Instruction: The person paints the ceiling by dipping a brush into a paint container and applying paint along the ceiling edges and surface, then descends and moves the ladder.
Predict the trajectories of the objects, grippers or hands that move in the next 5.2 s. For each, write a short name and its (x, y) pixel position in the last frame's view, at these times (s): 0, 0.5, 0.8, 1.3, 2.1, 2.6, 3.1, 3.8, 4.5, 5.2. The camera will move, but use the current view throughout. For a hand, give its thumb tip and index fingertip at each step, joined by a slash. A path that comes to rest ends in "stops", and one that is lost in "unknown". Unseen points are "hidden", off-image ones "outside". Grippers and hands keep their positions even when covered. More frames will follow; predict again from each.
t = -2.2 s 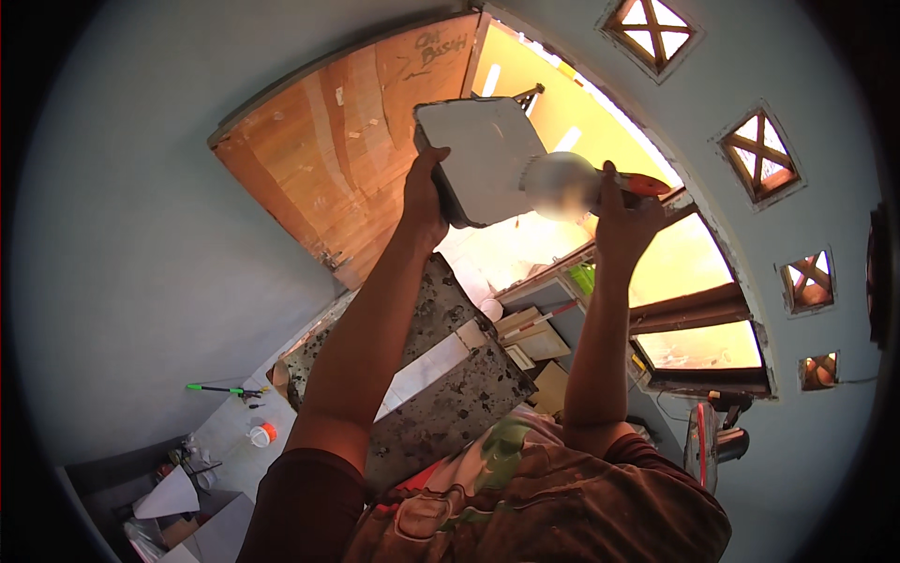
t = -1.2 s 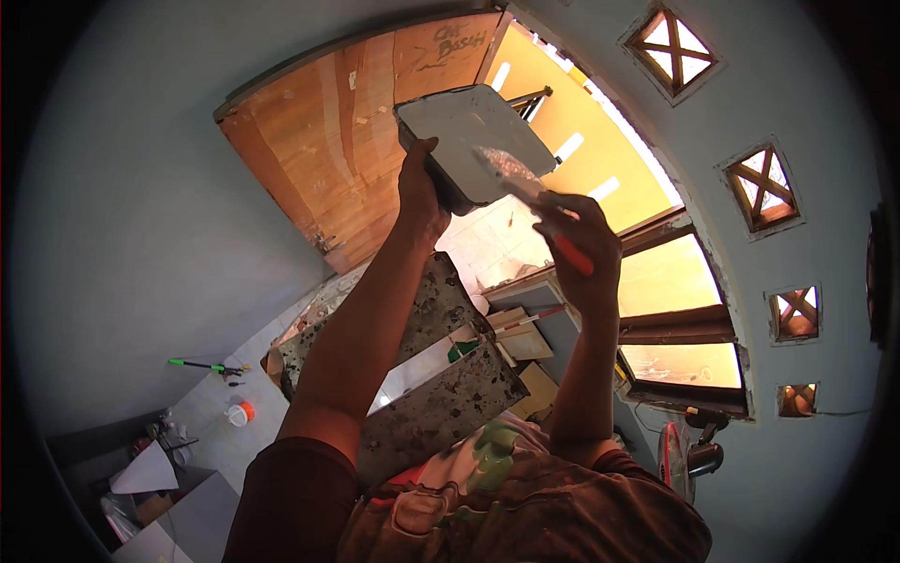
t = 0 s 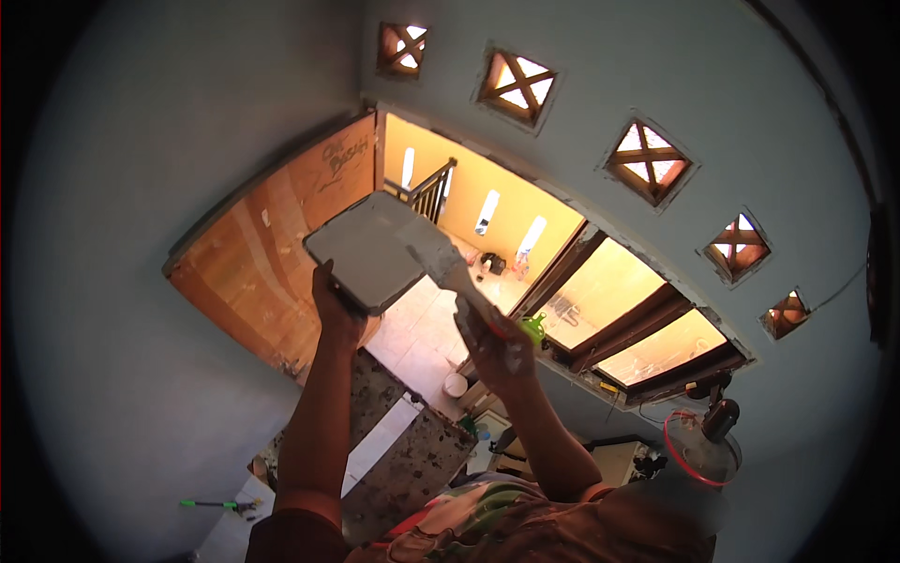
paintbrush with orange-tipped handle: (470, 291) (432, 320) (432, 317) (496, 282) (736, 143) (821, 82) (833, 110) hidden hidden (825, 88)
right hand: (497, 316)/(474, 300) (456, 328)/(439, 328) (458, 330)/(437, 323) (512, 323)/(498, 312) (737, 180)/(728, 176) (819, 86)/(813, 82) (827, 121)/(821, 110) unknown

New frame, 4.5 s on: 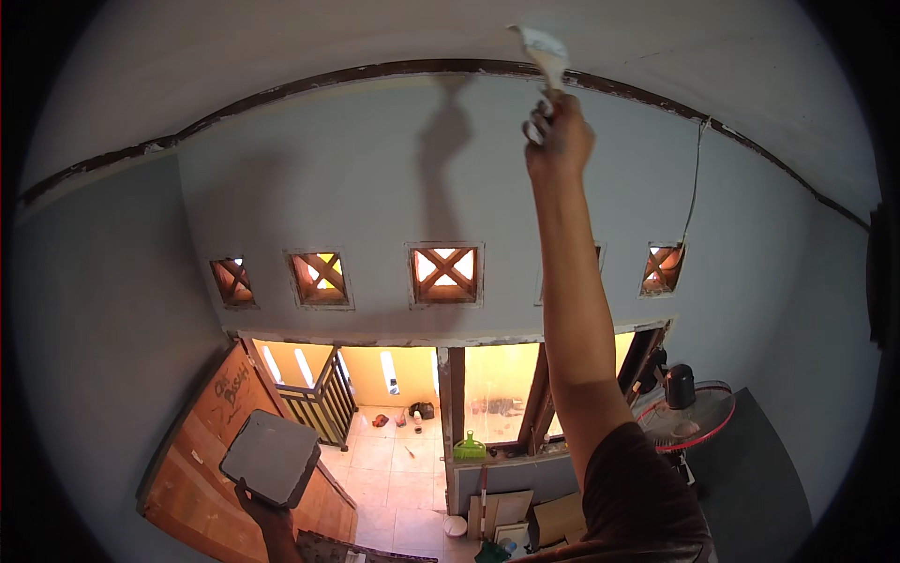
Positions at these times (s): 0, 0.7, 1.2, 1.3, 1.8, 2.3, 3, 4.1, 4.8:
paintbrush with orange-tipped handle: (553, 76) (522, 84) (678, 135) (653, 132) (626, 112) (716, 104) (709, 94) (716, 106) (741, 105)
right hand: (556, 95)/(546, 96) (536, 97)/(526, 98) (679, 162)/(664, 152) (655, 153)/(642, 150) (632, 121)/(623, 126) (722, 130)/(709, 127) (689, 110)/(695, 109) (709, 131)/(714, 138) (748, 128)/(731, 134)

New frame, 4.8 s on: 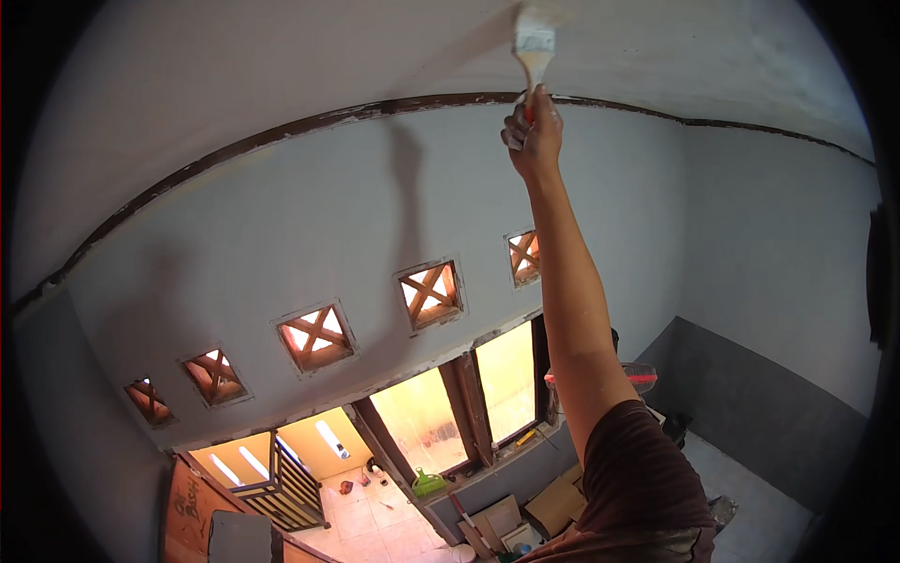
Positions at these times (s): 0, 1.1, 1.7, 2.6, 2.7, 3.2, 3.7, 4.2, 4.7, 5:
paintbrush with orange-tipped handle: (533, 70) (681, 41) (643, 23) (610, 66) (639, 62) (612, 46) (622, 40) (668, 55) (611, 50) (757, 31)
right hand: (546, 90)/(529, 104) (696, 79)/(667, 95) (630, 62)/(627, 82) (611, 99)/(613, 120) (623, 103)/(621, 117) (618, 89)/(615, 109) (623, 85)/(622, 101) (646, 87)/(643, 100) (625, 83)/(629, 97) (728, 58)/(712, 60)

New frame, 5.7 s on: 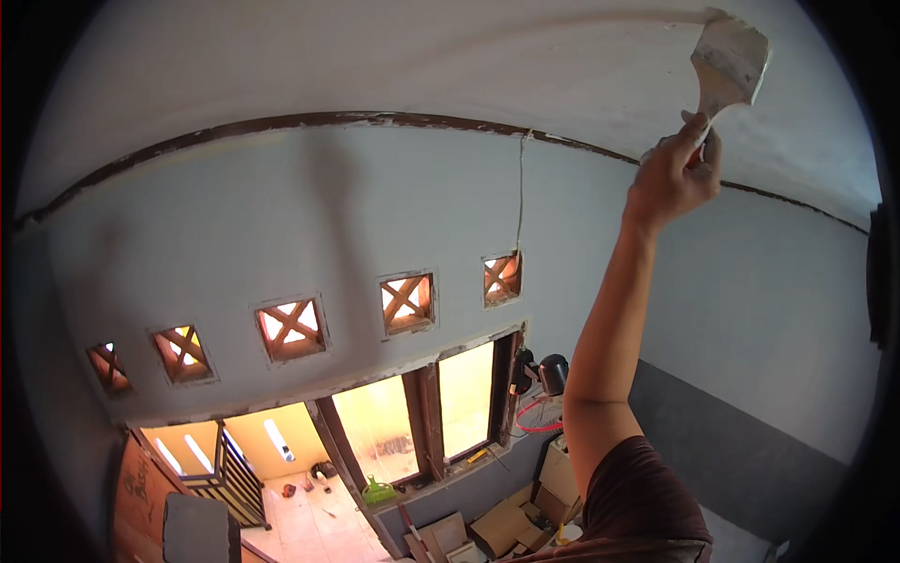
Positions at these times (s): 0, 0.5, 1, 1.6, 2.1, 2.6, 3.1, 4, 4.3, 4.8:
paintbrush with orange-tipped handle: (714, 96) (487, 116) (432, 149) (461, 124) (634, 273) (464, 499) (515, 515) (507, 491) (505, 493) (475, 505)
left hand: outside/(183, 556) outside/(185, 560) outside outside outside outside outside/(190, 551) (192, 542)/(202, 529) (197, 533)/(208, 522) (199, 528)/(212, 519)
right hand: (695, 117)/(678, 118) (488, 138)/(478, 145) (437, 155)/(429, 167) (469, 128)/(459, 142) (631, 309)/(618, 307) (474, 504)/(473, 518) (518, 513)/(512, 526) (508, 494)/(509, 510) (507, 497)/(508, 513) (483, 508)/(492, 527)

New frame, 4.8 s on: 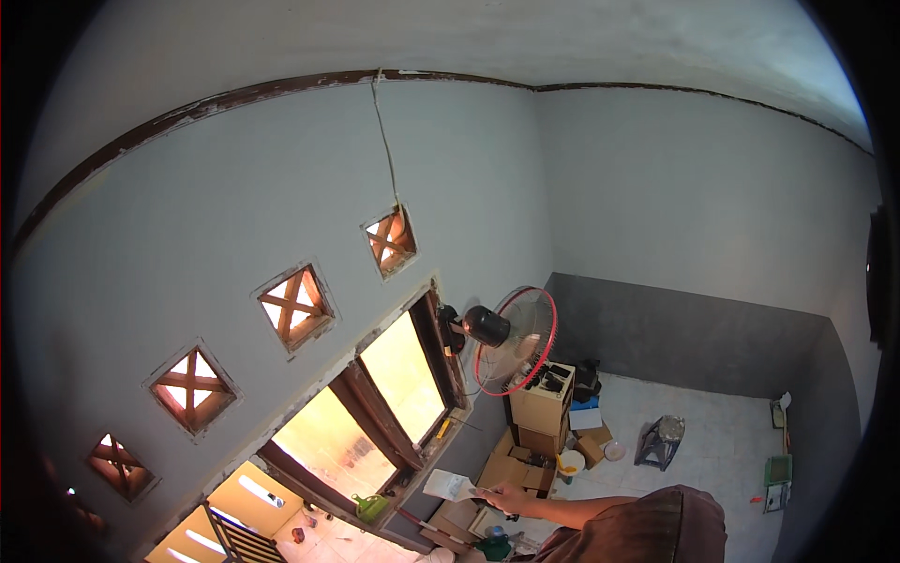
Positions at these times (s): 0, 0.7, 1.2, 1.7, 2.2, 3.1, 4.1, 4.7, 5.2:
paintbrush with orange-tipped handle: (468, 491) (449, 490) outside outside outside outside outside outside outside
right hand: (478, 492)/(498, 506) (459, 491)/(474, 502) outside outside outside outside outside outside unknown

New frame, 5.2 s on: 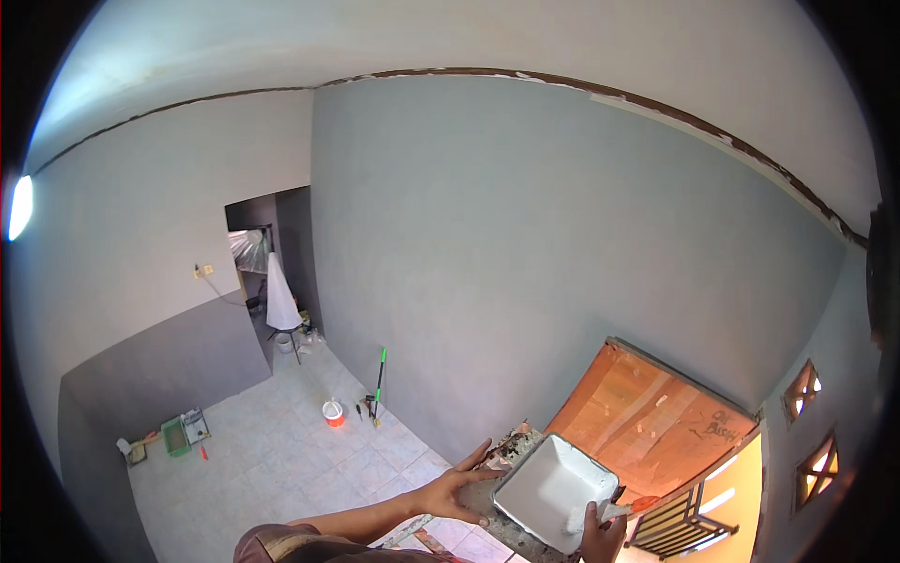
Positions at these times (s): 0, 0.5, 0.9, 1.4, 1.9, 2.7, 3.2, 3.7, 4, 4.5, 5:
square gray paint tray: (555, 493) (557, 492) (554, 492) (550, 488) (546, 488) (565, 484) (577, 482) (557, 490) stops
paintbrush with orange-tipped handle: (615, 511) (612, 510) (611, 513) (610, 513) (627, 510) hidden hidden (611, 497) (605, 488) (560, 509) (579, 494)
left hand: (484, 519)/(506, 474) (492, 509)/(499, 483) (490, 511)/(495, 484) (485, 509)/(487, 487) (486, 509)/(489, 486) (483, 493)/(495, 462) (483, 501)/(495, 461) (478, 511)/(485, 496) stops
right hand: (589, 507)/(605, 504) (603, 509)/(614, 499) (601, 517)/(602, 507) (591, 529)/(597, 515) (588, 523)/(607, 516) unknown

